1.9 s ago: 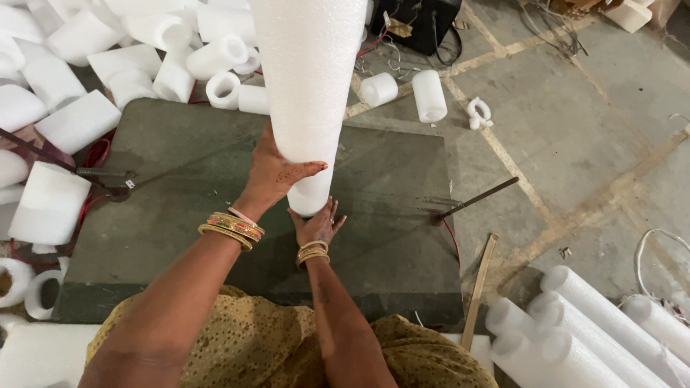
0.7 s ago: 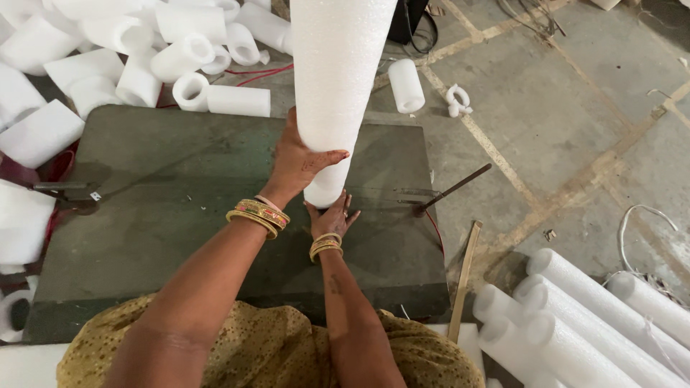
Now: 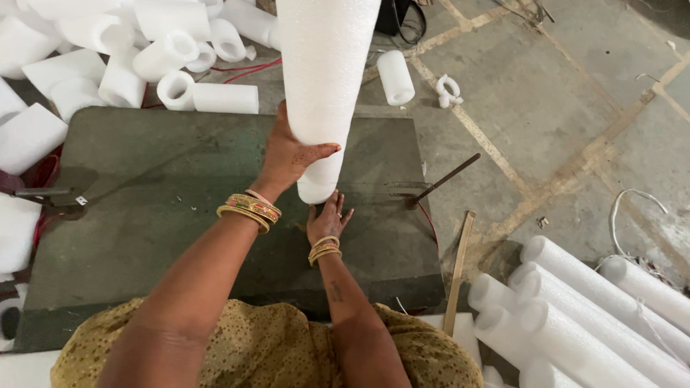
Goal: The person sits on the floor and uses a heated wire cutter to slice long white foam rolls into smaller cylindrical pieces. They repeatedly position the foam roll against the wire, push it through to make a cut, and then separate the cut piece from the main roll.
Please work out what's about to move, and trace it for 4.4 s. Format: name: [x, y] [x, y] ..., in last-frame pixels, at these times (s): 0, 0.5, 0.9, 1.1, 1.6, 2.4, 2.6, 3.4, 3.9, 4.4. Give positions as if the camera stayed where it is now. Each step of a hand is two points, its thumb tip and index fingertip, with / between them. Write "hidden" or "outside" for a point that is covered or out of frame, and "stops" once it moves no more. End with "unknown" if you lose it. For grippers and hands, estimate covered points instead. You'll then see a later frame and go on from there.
long white foam roll: [325, 88] [308, 90] [296, 89] [289, 90] [277, 88] [248, 67] [210, 45] outside outside outside
short white foam cylinder: hidden hidden hidden hidden hidden hidden hidden hidden [258, 319] [290, 285]
left hand: [338, 148]/[304, 100] [326, 148]/[294, 96] [313, 149]/[283, 90] [308, 149]/[278, 91] [301, 150]/[267, 92] [272, 99]/[232, 42] [216, 30]/outside outside/[2, 271] [17, 330]/[40, 284] [12, 315]/[49, 275]
right hand: [313, 205]/[337, 188] [310, 211]/[326, 190] [302, 213]/[317, 191] [298, 214]/[314, 191] [295, 215]/[312, 192] [288, 219]/[302, 197] [287, 233]/[296, 209] [222, 357]/[230, 270] [260, 343]/[255, 274] [302, 280]/[290, 260]

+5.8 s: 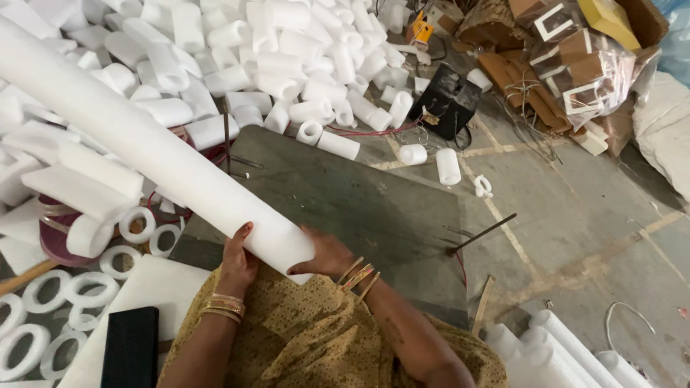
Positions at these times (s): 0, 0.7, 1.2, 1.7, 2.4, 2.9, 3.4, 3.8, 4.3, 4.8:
long white foam roll: [146, 145] [182, 139] [311, 139] [425, 159] [430, 160] [431, 160] [453, 150] [450, 147] [441, 140] [415, 134]
left hand: [250, 217]/[244, 206] [290, 246]/[276, 221] [360, 216]/[321, 172] [412, 245]/[391, 193] [412, 254]/[393, 197] [409, 250]/[392, 196] [417, 232]/[409, 184] [419, 222]/[411, 174] [413, 211]/[403, 165] [399, 198]/[388, 154]
right hand: [291, 272]/[302, 227] [310, 298]/[322, 248] [332, 278]/[366, 250] [346, 265]/[374, 249] [349, 260]/[377, 247] [348, 263]/[379, 247] [355, 248]/[386, 243] [355, 241]/[385, 239] [349, 235]/[377, 231] [338, 227]/[371, 224]

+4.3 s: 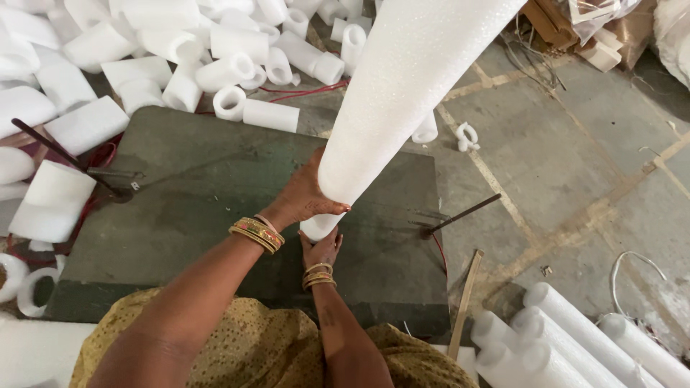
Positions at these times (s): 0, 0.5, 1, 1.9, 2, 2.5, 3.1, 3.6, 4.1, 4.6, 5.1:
long white foam roll: [394, 95] [358, 90] [344, 89] [404, 99] [410, 98] [413, 103] [379, 107] [364, 104] [325, 69] [181, 123] outside
left hand: [352, 214]/[337, 145] [332, 198]/[314, 131] [329, 191]/[309, 124] [379, 188]/[358, 123] [384, 188]/[364, 122] [390, 188]/[371, 122] [370, 180]/[352, 121] [359, 176]/[337, 118] [344, 90]/[312, 11] [222, 200]/[210, 145] [145, 283]/[132, 247]
right hand: [298, 230]/[334, 218] [284, 222]/[326, 210] [282, 220]/[326, 209] [322, 215]/[361, 207] [326, 215]/[365, 207] [336, 219]/[368, 210] [322, 228]/[350, 209] [317, 231]/[340, 208] [317, 236]/[331, 217] [309, 269]/[351, 219] [302, 306]/[334, 254]

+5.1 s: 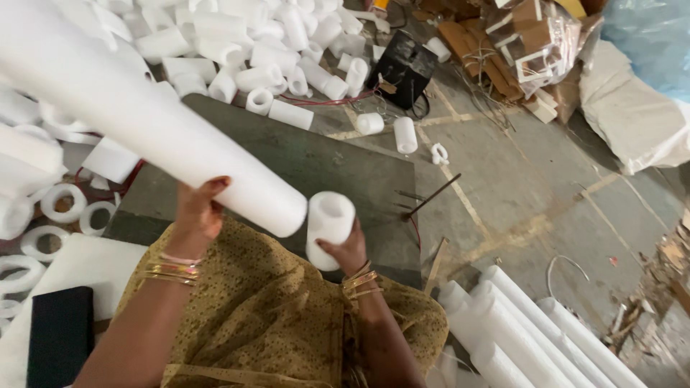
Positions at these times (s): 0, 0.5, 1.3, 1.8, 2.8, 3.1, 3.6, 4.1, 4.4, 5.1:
long white foam roll: [135, 119] [137, 181] [54, 163] [53, 155] [246, 111] [339, 123] [416, 122] [429, 111] [422, 112] [391, 108]
short white foam cylinder: [329, 230] [349, 225] hidden hidden hidden hidden hidden hidden hidden hidden
left hand: [233, 181]/[219, 163] [185, 196]/[184, 197] [192, 204]/[196, 206] [213, 215]/[214, 209] [284, 196]/[277, 160] [332, 212]/[330, 162] [359, 209]/[364, 159] [370, 187]/[377, 142] [371, 180]/[373, 133] [357, 163]/[355, 118]
right hand: [316, 241]/[341, 208] [363, 227]/[378, 205] [337, 63]/[360, 30] [241, 259]/[251, 200] [284, 250]/[318, 207] [299, 242]/[335, 211] [315, 221]/[341, 212] [318, 209]/[349, 201] [319, 206]/[350, 199] [306, 198]/[334, 190]

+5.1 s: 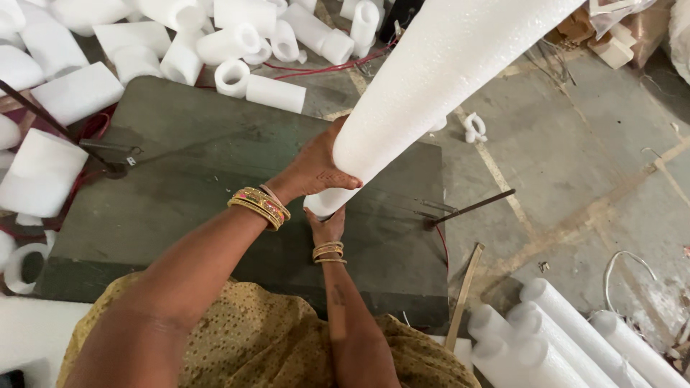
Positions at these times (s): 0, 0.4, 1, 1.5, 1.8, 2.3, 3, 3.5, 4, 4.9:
long white foam roll: [414, 86] [380, 77] [374, 71] [396, 77] [403, 79] [410, 82] [411, 86] [405, 89] [402, 88] [372, 92]
left hand: [361, 188]/[359, 113] [342, 170]/[334, 100] [346, 161]/[336, 94] [369, 160]/[359, 95] [380, 161]/[368, 94] [391, 162]/[376, 95] [392, 163]/[376, 96] [386, 162]/[374, 95] [382, 160]/[367, 92] [368, 150]/[350, 91]
right hand: [303, 206]/[340, 192] [288, 199]/[320, 183] [289, 197]/[328, 179] [305, 197]/[347, 181] [313, 198]/[351, 182] [325, 200]/[357, 186] [331, 205]/[359, 190] [326, 210]/[352, 192] [325, 212]/[345, 191] [319, 213]/[340, 191]

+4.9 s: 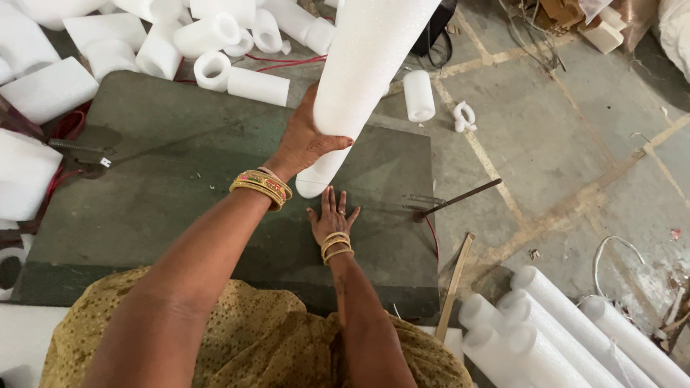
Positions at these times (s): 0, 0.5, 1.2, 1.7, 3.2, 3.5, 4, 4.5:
long white foam roll: [355, 82] [348, 27] outside outside outside outside outside [208, 122]
left hand: [352, 142]/[333, 81] [371, 39]/outside [121, 241]/[95, 219] [68, 257]/[75, 258] [97, 256]/[109, 254] [111, 272]/[118, 242] [139, 295]/[142, 231] [258, 247]/[159, 171]
right hand: [308, 207]/[329, 185] [305, 216]/[322, 194] [276, 266]/[300, 190] [295, 276]/[330, 203] [176, 277]/[174, 186] [198, 293]/[210, 209] [233, 302]/[249, 240] [261, 278]/[310, 243]

